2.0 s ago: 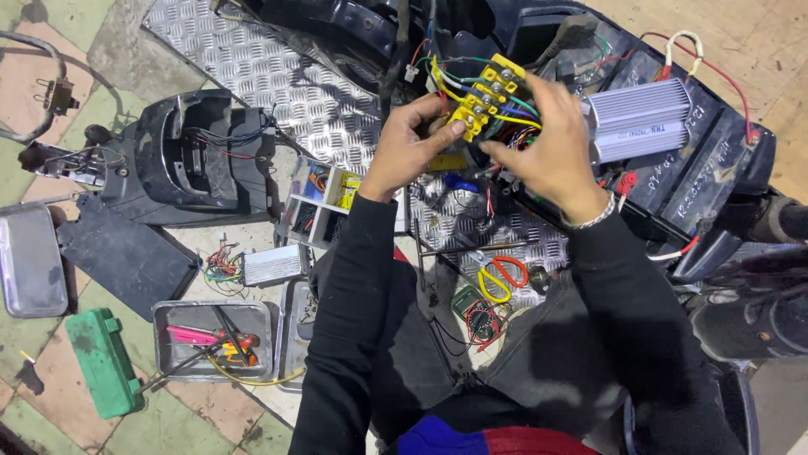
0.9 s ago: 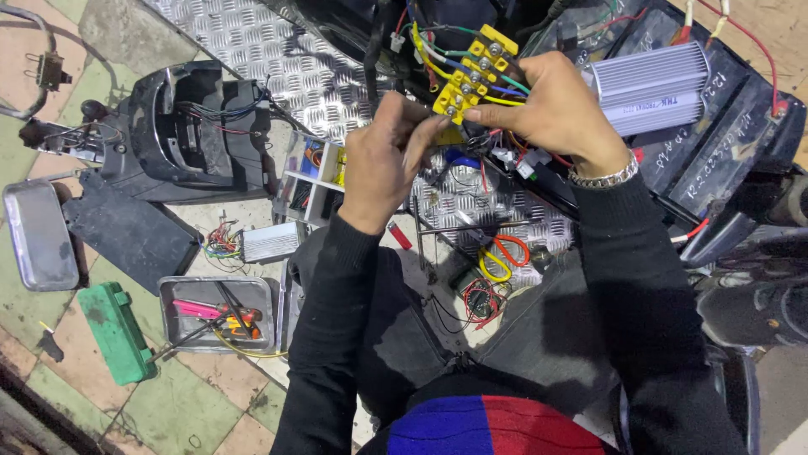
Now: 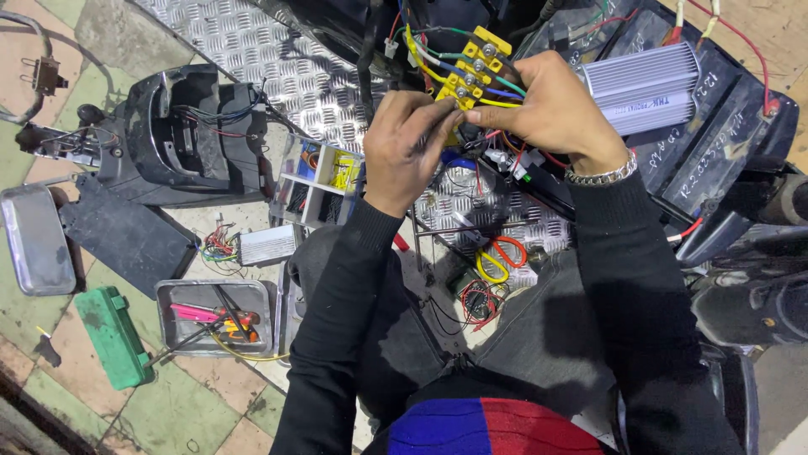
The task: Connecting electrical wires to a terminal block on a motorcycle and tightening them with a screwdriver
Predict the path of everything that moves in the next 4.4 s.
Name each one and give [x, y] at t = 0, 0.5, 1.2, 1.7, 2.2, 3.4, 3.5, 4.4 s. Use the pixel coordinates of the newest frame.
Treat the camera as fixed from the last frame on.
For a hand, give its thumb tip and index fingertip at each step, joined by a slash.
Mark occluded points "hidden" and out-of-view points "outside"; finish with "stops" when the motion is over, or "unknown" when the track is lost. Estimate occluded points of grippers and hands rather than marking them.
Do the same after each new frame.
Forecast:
yellow terminal block: [473, 71] [473, 67] [473, 67] [473, 66] [444, 90] [456, 67] [458, 67] [447, 77]
black T-handle socket wrench: [462, 230] [462, 230] [462, 230] [462, 230] [462, 230] [377, 228] [323, 248] [449, 210]
left hand: [457, 115]/[450, 101] [448, 119]/[456, 94] [453, 118]/[453, 100] [452, 112]/[448, 96] [391, 112]/[395, 93] [348, 248]/[341, 235] [285, 286]/[275, 263] [414, 231]/[425, 236]
right hand: [476, 121]/[483, 109] [478, 116]/[481, 103] [476, 115]/[484, 104] [476, 115]/[482, 103] [465, 111]/[486, 87] [464, 97]/[470, 51] [468, 94]/[471, 48] [467, 119]/[470, 58]

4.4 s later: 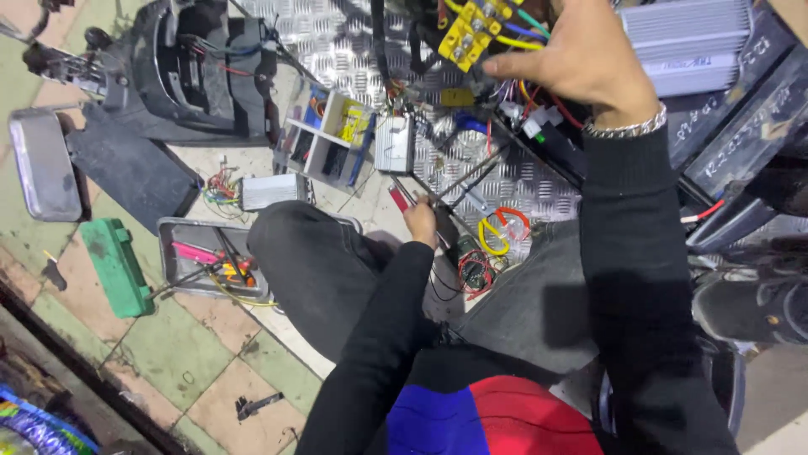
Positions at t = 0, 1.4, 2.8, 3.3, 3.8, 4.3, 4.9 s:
yellow terminal block: [477, 25] [504, 16] [505, 11] [507, 11] [502, 16] [494, 18] [494, 22]
bunch of yellow, red and white wires: [449, 6] [449, 6] [449, 6] [449, 6] [449, 6] outside outside
left hand: [421, 199]/[431, 205] [483, 50]/[485, 24] [489, 41]/[472, 48] [488, 39]/[480, 23] [453, 35]/[447, 11] [459, 50]/[462, 44] [454, 61]/[457, 16]
right hand: [492, 76]/[504, 5] [504, 69]/[510, 10] [513, 57]/[516, 7] [513, 57]/[515, 5] [507, 62]/[516, 22] [510, 62]/outside [518, 110]/[497, 28]

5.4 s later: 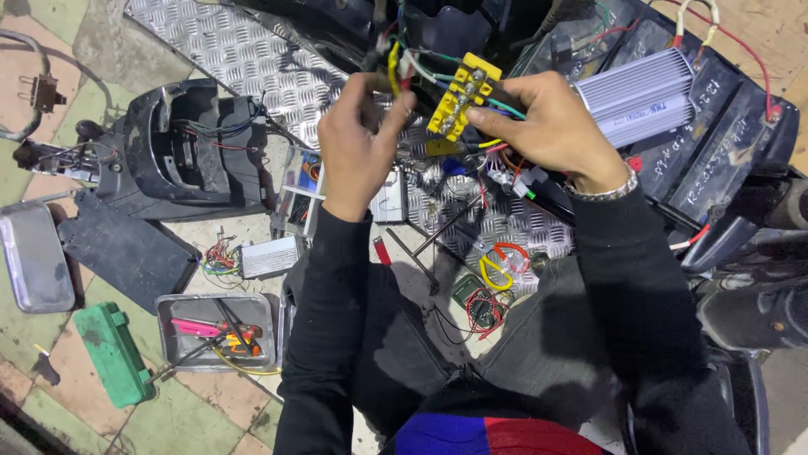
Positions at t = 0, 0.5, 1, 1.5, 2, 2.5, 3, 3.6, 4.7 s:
left hand: [414, 97]/[391, 91] [450, 109]/[452, 93] [458, 101]/[448, 113] [456, 111]/[451, 89] [460, 103]/[444, 104] [458, 100]/[444, 100] [455, 106]/[448, 88] [453, 101]/[441, 98] [454, 92]/[441, 102]

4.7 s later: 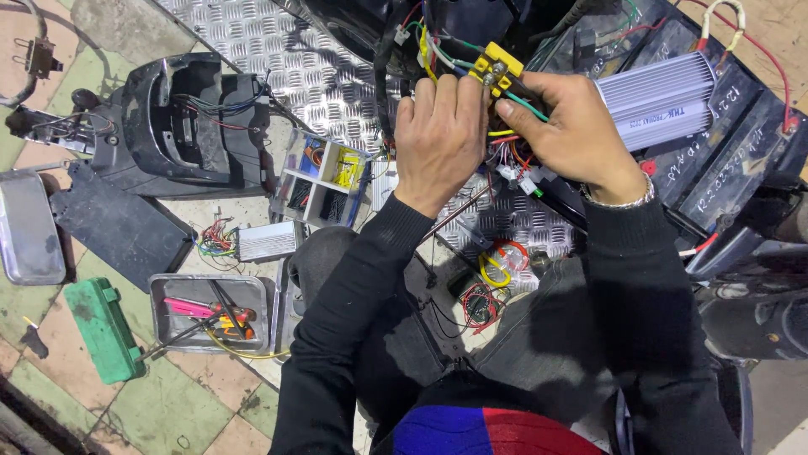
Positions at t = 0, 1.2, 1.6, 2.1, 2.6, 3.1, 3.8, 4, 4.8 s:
left hand: [479, 81]/[464, 91] [480, 92]/[468, 94] [395, 76]/[402, 109] [464, 78]/[461, 78] [441, 77]/[449, 72] [457, 83]/[448, 96] [379, 120]/[391, 85] [381, 125]/[388, 100] [391, 123]/[394, 109]
right hand: [510, 112]/[506, 101] [510, 114]/[505, 105] [510, 112]/[498, 111] [513, 110]/[503, 103] [509, 107]/[513, 100] [515, 121]/[513, 47] [491, 118]/[490, 101] [489, 110]/[492, 94] [486, 129]/[484, 77]

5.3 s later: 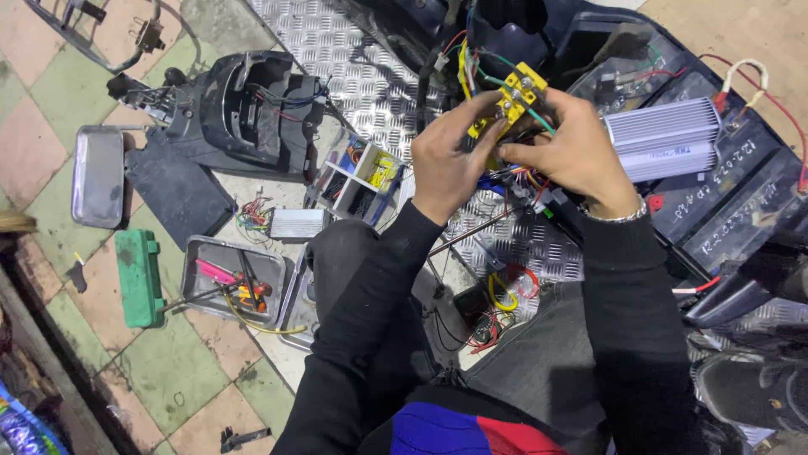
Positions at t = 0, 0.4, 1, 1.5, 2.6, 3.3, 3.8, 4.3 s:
left hand: [503, 128]/[495, 92] [509, 118]/[497, 107] [504, 117]/[491, 120] [501, 118]/[490, 120] [508, 122]/[502, 109] [503, 121]/[496, 112] stops
right hand: [508, 157]/[510, 113] [494, 151]/[504, 124] [507, 150]/[513, 126] [509, 152]/[512, 123] [502, 153]/[516, 128] [515, 152]/[514, 121] [513, 154]/[511, 120] [516, 156]/[515, 125]

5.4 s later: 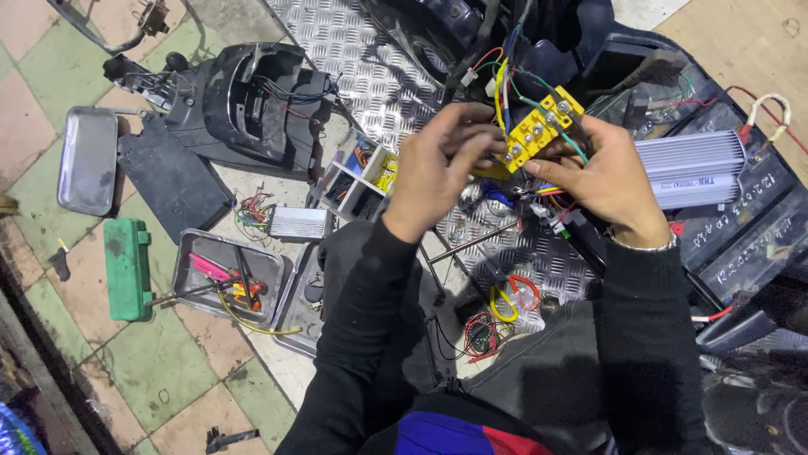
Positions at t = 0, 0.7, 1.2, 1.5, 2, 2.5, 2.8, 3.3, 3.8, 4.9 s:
left hand: [486, 143]/[490, 119] [516, 140]/[525, 129] [526, 148]/[526, 142] [523, 146]/[521, 140] [528, 150]/[535, 141] [527, 154]/[526, 140] [521, 154]/[523, 136] [525, 157]/[531, 142] [541, 136]/[542, 118] [541, 142]/[543, 111]
right hand: [533, 172]/[536, 138] [524, 173]/[538, 144] [523, 173]/[539, 149] [523, 173]/[540, 150] [520, 173]/[540, 150] [522, 173]/[541, 149] [523, 172]/[541, 148] [518, 172]/[536, 150] [540, 175]/[543, 131] [548, 165]/[545, 130]

